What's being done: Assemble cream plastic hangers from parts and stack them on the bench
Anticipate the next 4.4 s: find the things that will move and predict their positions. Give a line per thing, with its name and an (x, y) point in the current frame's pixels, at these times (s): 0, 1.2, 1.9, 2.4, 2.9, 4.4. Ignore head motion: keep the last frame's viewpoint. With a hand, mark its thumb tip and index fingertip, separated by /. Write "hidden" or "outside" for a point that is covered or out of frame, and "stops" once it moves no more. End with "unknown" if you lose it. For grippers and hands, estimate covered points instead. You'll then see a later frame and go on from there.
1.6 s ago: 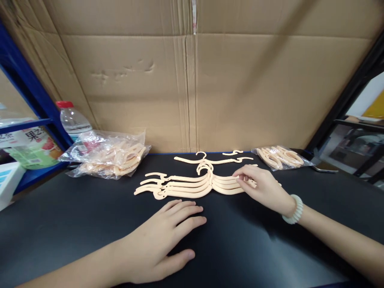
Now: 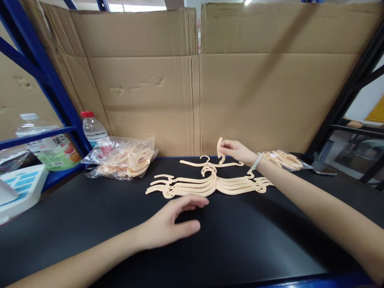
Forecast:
cream plastic hanger: (208, 164) (208, 164) (223, 169) (227, 169) (222, 176) (217, 176)
small cream hanger end piece: (220, 150) (171, 174) (159, 171) (168, 172) (167, 174) (160, 178)
left hand: (200, 226)/(210, 204) (184, 187)/(182, 189) (174, 177)/(171, 179) (177, 181)/(177, 184) (178, 184)/(175, 187) (175, 191)/(168, 189)
right hand: (217, 149)/(220, 154) (224, 164)/(225, 166) (238, 176)/(237, 177) (242, 177)/(241, 178) (240, 182)/(238, 183) (237, 187)/(235, 188)

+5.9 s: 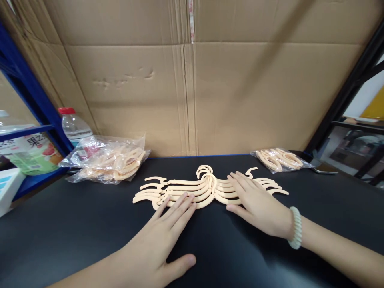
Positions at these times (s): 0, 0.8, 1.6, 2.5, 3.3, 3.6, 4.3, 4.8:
cream plastic hanger: (213, 194) (205, 174) stops
stack of cream hangers: (211, 185) (205, 169) (202, 173) stops
smartphone: (324, 167) (324, 167) (325, 167) (322, 155) (326, 152) hidden hidden hidden
left hand: (191, 260)/(201, 208) (189, 214)/(193, 182) (183, 209)/(194, 194) unknown
right hand: (228, 204)/(227, 180) (225, 181)/(214, 169) (314, 152)/(320, 159) (318, 166)/(334, 152) (319, 164)/(337, 148) unknown

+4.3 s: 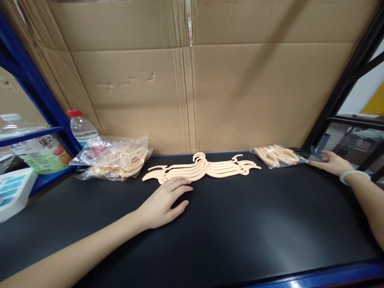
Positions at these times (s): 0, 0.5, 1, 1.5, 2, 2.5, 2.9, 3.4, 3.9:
cream plastic hanger: (206, 171) (206, 171) (207, 172) (209, 166) (208, 168) (200, 167) (200, 168) (201, 172) (204, 186)
left hand: (185, 201)/(194, 192) (186, 201)/(194, 194) (186, 212)/(198, 207) (180, 192)/(185, 190) (175, 188)/(173, 178) (181, 188)/(181, 184) (181, 187)/(181, 183) (179, 186)/(177, 179) (179, 184)/(173, 174)

